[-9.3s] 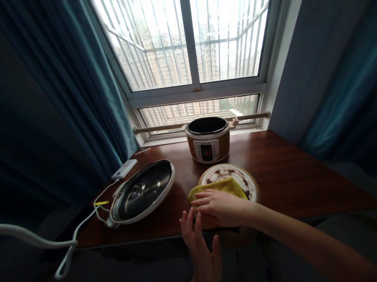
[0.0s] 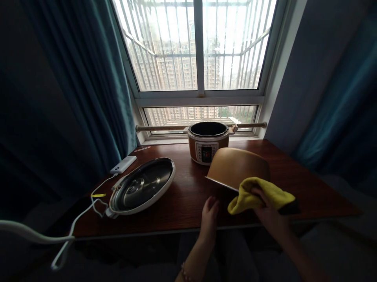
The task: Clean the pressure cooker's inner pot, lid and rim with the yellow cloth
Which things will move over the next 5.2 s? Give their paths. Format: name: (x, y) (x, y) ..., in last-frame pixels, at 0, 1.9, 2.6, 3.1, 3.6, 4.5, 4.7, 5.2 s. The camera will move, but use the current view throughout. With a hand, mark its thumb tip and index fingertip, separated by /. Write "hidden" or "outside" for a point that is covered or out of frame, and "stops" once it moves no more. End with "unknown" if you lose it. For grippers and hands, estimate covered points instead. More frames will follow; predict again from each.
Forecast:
yellow cloth: (260, 195) (261, 148) (244, 156) (234, 156) (221, 156) (182, 179) (201, 193) (240, 212)
copper-colored inner pot: (239, 172) (291, 184) (275, 184) stops
pressure cooker lid: (142, 186) (142, 186) (142, 186) (142, 186) (142, 186) (146, 188) (166, 194) (205, 200)
right hand: (251, 197)/(247, 192) (264, 151)/(263, 150) (246, 158)/(244, 157) unknown

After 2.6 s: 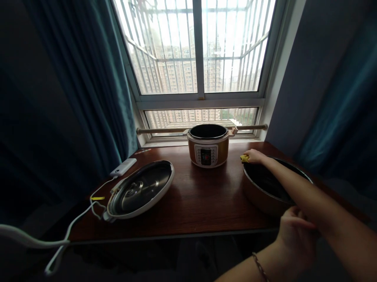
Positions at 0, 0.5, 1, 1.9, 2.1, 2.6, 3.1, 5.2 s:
yellow cloth: (244, 158) (233, 158) (216, 158) (177, 182) (196, 197) (237, 217) (244, 210) (207, 181)
pressure cooker lid: (141, 190) (141, 190) (141, 190) (144, 191) (163, 198) (203, 204) (204, 200) (205, 208)
left hand: (317, 231)/(314, 208) (260, 241)/(266, 228) (164, 254)/(172, 245) (127, 240)/(132, 232) (136, 231)/(140, 228) (178, 226)/(177, 220) (179, 221)/(180, 217) (221, 268)/(216, 245)

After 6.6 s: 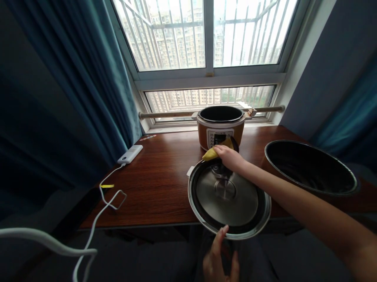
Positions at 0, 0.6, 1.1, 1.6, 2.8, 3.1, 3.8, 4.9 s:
yellow cloth: (216, 152) (244, 171) (247, 211) (242, 227) (206, 203) (195, 178) (191, 189) (225, 205)
pressure cooker lid: (228, 195) (228, 193) (229, 193) (230, 193) (228, 190) (227, 189) (228, 188) (230, 187)
left hand: (229, 251)/(220, 232) (237, 253)/(230, 233) (245, 260)/(236, 235) outside/(229, 238) (214, 216)/(215, 209) (193, 181)/(198, 182) (196, 201)/(194, 188) (244, 236)/(242, 219)
right hand: (222, 153)/(213, 149) (260, 174)/(251, 173) (257, 224)/(249, 220) (259, 219)/(244, 205) (255, 223)/(245, 215) (254, 219)/(246, 212) (256, 217)/(249, 212) (255, 233)/(248, 217)

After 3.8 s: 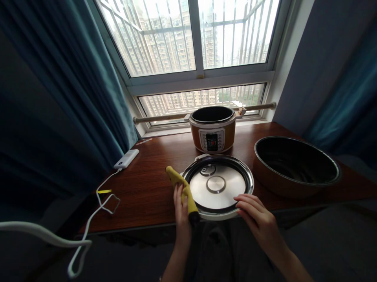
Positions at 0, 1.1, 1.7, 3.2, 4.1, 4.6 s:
yellow cloth: (183, 190) (213, 201) (239, 194) hidden (177, 204) (178, 223)
pressure cooker lid: (217, 186) (217, 185) (218, 186) (215, 178) (180, 192) (183, 202)
left hand: (187, 200)/(185, 187) (227, 229)/(224, 213) (221, 226)/(215, 203) (264, 213)/(252, 200) (167, 219)/(168, 207) (170, 242)/(171, 231)
right hand: (241, 211)/(235, 207) (239, 226)/(230, 211) (259, 199)/(256, 194) unknown

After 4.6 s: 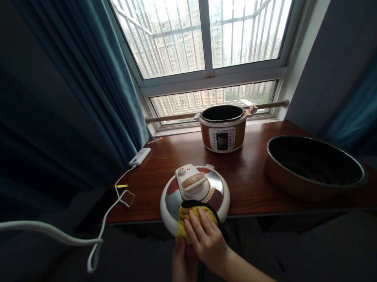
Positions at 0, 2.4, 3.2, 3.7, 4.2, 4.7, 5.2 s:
yellow cloth: (192, 218) (207, 216) (176, 176) (181, 173) (186, 169) (186, 170) (185, 163)
pressure cooker lid: (195, 198) (209, 195) stops
left hand: (183, 236)/(184, 225) (210, 243)/(218, 228) (177, 169)/(178, 166) unknown
right hand: (189, 235)/(185, 221) (219, 272)/(218, 269) (226, 269)/(225, 268) unknown

